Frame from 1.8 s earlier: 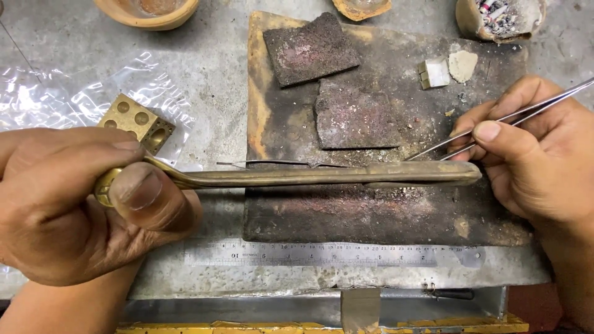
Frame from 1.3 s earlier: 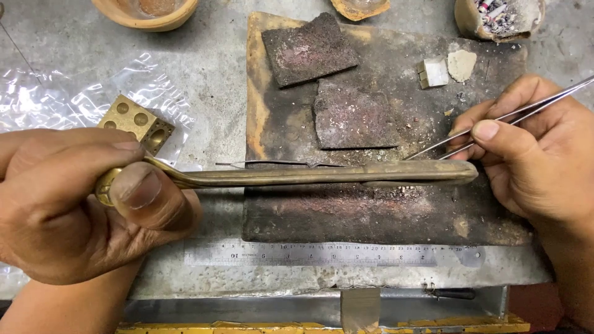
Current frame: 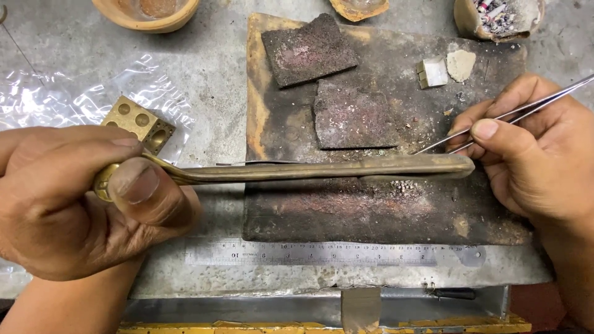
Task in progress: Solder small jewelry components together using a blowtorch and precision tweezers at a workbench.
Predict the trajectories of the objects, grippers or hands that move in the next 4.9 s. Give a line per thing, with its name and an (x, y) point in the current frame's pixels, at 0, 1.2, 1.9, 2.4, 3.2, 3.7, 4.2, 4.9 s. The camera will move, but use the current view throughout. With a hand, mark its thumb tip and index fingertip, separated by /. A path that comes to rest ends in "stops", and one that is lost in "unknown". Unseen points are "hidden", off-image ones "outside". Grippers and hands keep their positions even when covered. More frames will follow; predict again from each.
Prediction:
brass blowtorch: (267, 172) hidden outside stops
long steel tweezers: (503, 121) (511, 114) (528, 115) (522, 120) (545, 73) (550, 126) stops
dark cross-lock tweezers: (283, 161) (283, 161) (283, 161) (300, 168) stops
right hand: (478, 125)/(498, 116) (506, 110)/(518, 100) (499, 120)/(497, 114) (494, 129)/(497, 122) (524, 66)/(518, 67) (525, 135)/(521, 120) (534, 140)/(524, 127) (531, 138)/(526, 124)

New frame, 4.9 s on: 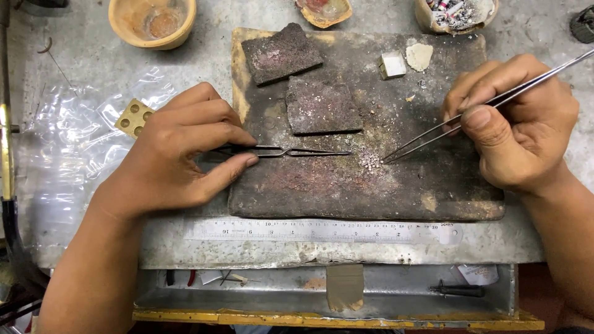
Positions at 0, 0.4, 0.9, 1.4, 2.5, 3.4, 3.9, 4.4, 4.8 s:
long steel tweezers: (492, 103) (488, 104) (469, 105) (458, 107) stops
right hand: (472, 112)/(474, 102) (471, 111)/(473, 103) (447, 114)/(460, 97) (437, 114)/(452, 97) (437, 113)/(454, 97) (440, 109)/(456, 95) (433, 118)/(447, 101) stops

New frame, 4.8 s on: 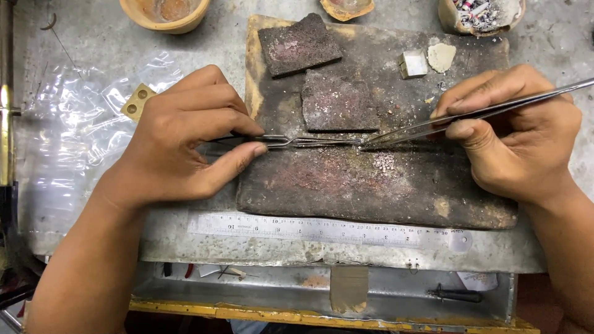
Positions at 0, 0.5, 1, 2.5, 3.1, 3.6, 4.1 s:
long steel tweezers: (481, 112) (482, 112) (487, 118) (484, 119) (485, 121) (498, 111) hidden
dark cross-lock tweezers: (288, 141) (288, 142) (295, 149) stops
left hand: (269, 140)/(256, 139) (270, 141)/(256, 141) (281, 149)/(268, 147) (281, 149)/(269, 145) (281, 149)/(268, 146) (281, 151)/(270, 143) outside
right hand: (451, 122)/(467, 106) (452, 122)/(469, 106) (463, 120)/(487, 105) (463, 119)/(486, 107) (461, 123)/(485, 108) (479, 109)/(493, 98) outside

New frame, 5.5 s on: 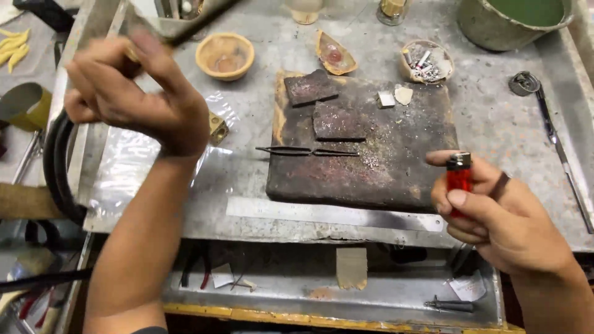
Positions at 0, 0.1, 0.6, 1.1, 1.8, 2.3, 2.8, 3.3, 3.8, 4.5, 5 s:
brass blowtorch: (206, 19) (254, 45) (281, 98) (274, 102) (261, 89) (261, 99) (254, 102) (257, 100) (280, 118) stops
long steel tweezers: (484, 212) (468, 217) (420, 194) (416, 190) (509, 108) (452, 105) (445, 107) (450, 97) (432, 91) (427, 96) (425, 95)
red lighter: (459, 182) (449, 176) (401, 150) (394, 144) (480, 147) hidden hidden hidden hidden hidden hidden
left hand: (137, 44)/(146, 61) (163, 59)/(168, 74) (187, 87)/(187, 99) (189, 89)/(190, 102) (181, 76)/(180, 90) (195, 80)/(191, 99) (192, 82)/(191, 97) (196, 78)/(189, 97) (218, 92)/(206, 103) stops
right hand: (456, 195)/(432, 162) (462, 173)/(416, 162) (410, 149)/(398, 124) (405, 144)/(398, 127) (519, 93)/(500, 95) (445, 114)/(450, 104) (433, 116)/(440, 107) (436, 104)/(444, 97) (427, 90)/(437, 85) (417, 86)/(426, 92) (417, 85)/(423, 92)

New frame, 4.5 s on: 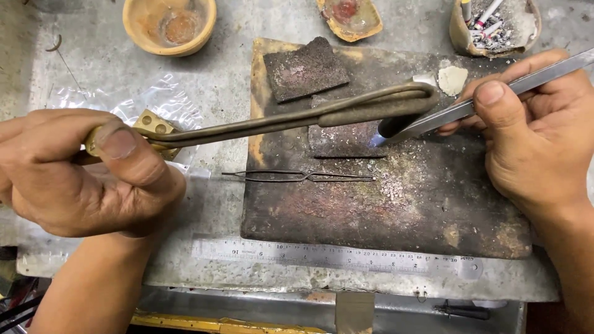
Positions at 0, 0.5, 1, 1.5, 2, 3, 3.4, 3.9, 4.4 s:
brass blowtorch: (252, 127) (257, 126) (253, 120) (251, 118) (244, 117) (233, 105) (227, 109) (229, 107) (227, 104)
long steel tweezers: (497, 96) (494, 94) (489, 97) (489, 96) (489, 100) (486, 103) (485, 100) (485, 101) (486, 91)
left hand: (110, 132)/(109, 131) (116, 125)/(115, 135) (106, 125)/(109, 129) (107, 124)/(109, 130) (92, 123)/(98, 133) (78, 112)/(93, 125) (58, 118)/(85, 130) (65, 115)/(89, 129) (65, 117)/(77, 121)
right hand: (484, 79)/(494, 85) (484, 78)/(490, 85) (479, 77)/(480, 89) (480, 80)/(478, 90) (485, 82)/(487, 87) (486, 90)/(503, 88) (480, 86)/(481, 89) (479, 89)/(483, 90) (494, 81)/(508, 72)

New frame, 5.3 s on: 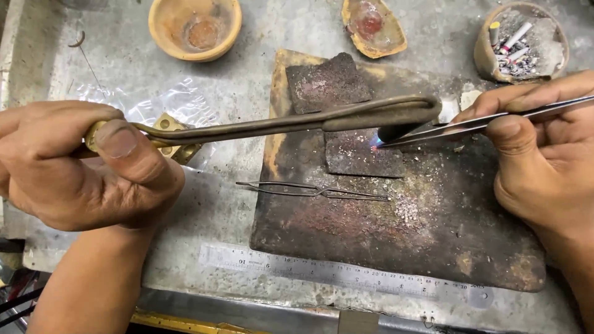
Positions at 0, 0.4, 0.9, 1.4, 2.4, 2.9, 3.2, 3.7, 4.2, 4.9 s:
brass blowtorch: (258, 127) (256, 131) (256, 129) (257, 130) (262, 131) (257, 131) (258, 133) (248, 132) (264, 148) (269, 156)
left hand: (112, 128)/(115, 125) (115, 126)/(122, 140) (115, 122)/(122, 137) (121, 122)/(125, 149) (130, 130)/(126, 128) (119, 124)/(125, 142) (123, 122)/(126, 149) (88, 133)/(107, 137) (120, 149)/(117, 139) (123, 162)/(111, 141)
right hand: (500, 119)/(521, 105) (492, 117)/(498, 109) (492, 112)/(492, 111) (496, 109)/(516, 102) (498, 107)/(518, 96) (491, 108)/(497, 103) (490, 107)/(502, 100) (490, 105)/(501, 101) (495, 109)/(516, 94) (493, 108)/(513, 95)

